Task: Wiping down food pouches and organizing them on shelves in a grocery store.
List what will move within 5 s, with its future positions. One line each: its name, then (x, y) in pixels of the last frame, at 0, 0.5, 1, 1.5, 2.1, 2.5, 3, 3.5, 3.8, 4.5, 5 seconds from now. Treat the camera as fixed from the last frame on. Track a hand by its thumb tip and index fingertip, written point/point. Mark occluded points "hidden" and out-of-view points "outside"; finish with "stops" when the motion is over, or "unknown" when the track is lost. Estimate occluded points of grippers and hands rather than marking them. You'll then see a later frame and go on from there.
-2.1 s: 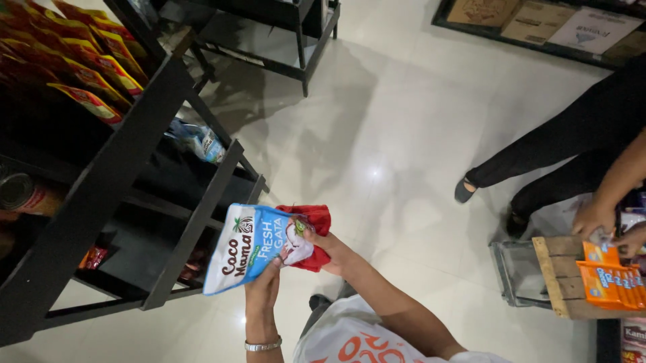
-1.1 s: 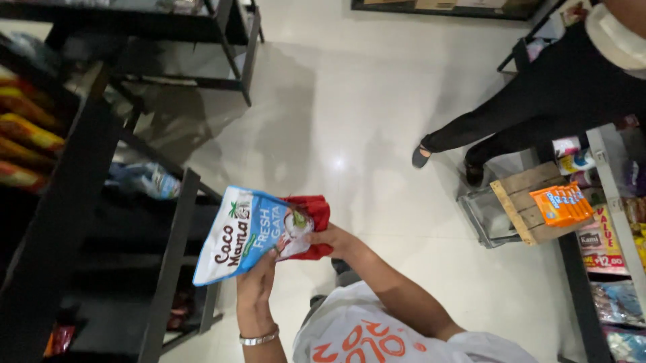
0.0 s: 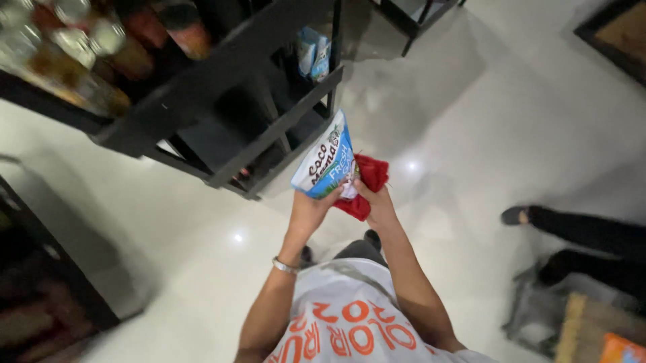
blue and white Coco Mama pouch: (329, 163) (328, 119) (282, 36) outside outside outside outside outside outside outside outside
red cloth: (365, 184) (381, 137) (323, 86) (315, 23) outside (275, 1) (267, 17) (273, 23) (272, 25) (277, 42) (347, 21)
left hand: (342, 190)/(330, 170) (333, 146)/(325, 131) (297, 67)/(289, 60) outside outside outside (236, 1)/(230, 6) outside/(232, 7) outside/(235, 17) (241, 1)/(242, 6) (350, 3)/outside
right hand: (357, 182)/(359, 165) (383, 139)/(385, 126) (329, 86)/(316, 70) (315, 30)/outside outside outside (257, 3)/(257, 8) (258, 12)/(256, 14) (256, 11)/(256, 13) (263, 24)/(263, 24) (340, 27)/outside

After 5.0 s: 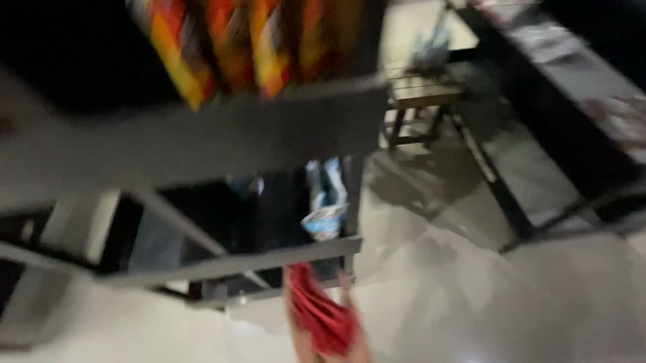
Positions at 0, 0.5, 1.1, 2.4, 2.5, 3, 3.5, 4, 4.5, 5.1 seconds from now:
red cloth: (320, 311) outside (588, 272) (531, 90) (523, 89) (531, 68) outside (632, 30) outside outside
blue and white Coco Mama pouch: hidden (488, 75) (488, 75) (482, 76) (473, 85) (505, 72) (587, 20) (577, 13) outside outside
left hand: (318, 321)/(295, 283) outside/(460, 313) (505, 246)/(475, 215) (492, 85)/(476, 85) (486, 93)/(474, 97) (500, 78)/(495, 85) (563, 11)/(555, 22) (623, 46)/(595, 35) outside outside
right hand: (310, 317)/(321, 268) outside (608, 281)/(590, 257) (534, 88)/(525, 89) (528, 87)/(519, 88) (535, 72)/(531, 69) (579, 9)/outside (643, 72)/(637, 4) outside outside

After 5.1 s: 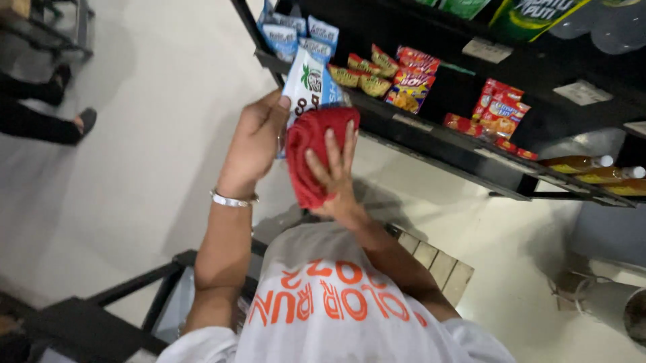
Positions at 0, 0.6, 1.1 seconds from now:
red cloth: (319, 153) (297, 182) (247, 187)
blue and white Coco Mama pouch: (311, 99) (225, 141) (81, 169)
left hand: (285, 104)/(296, 118) (212, 85)/(218, 92) (210, 164)/(153, 123)
right hand: (296, 181)/(311, 148) (331, 161)/(294, 140) (254, 230)/(236, 182)

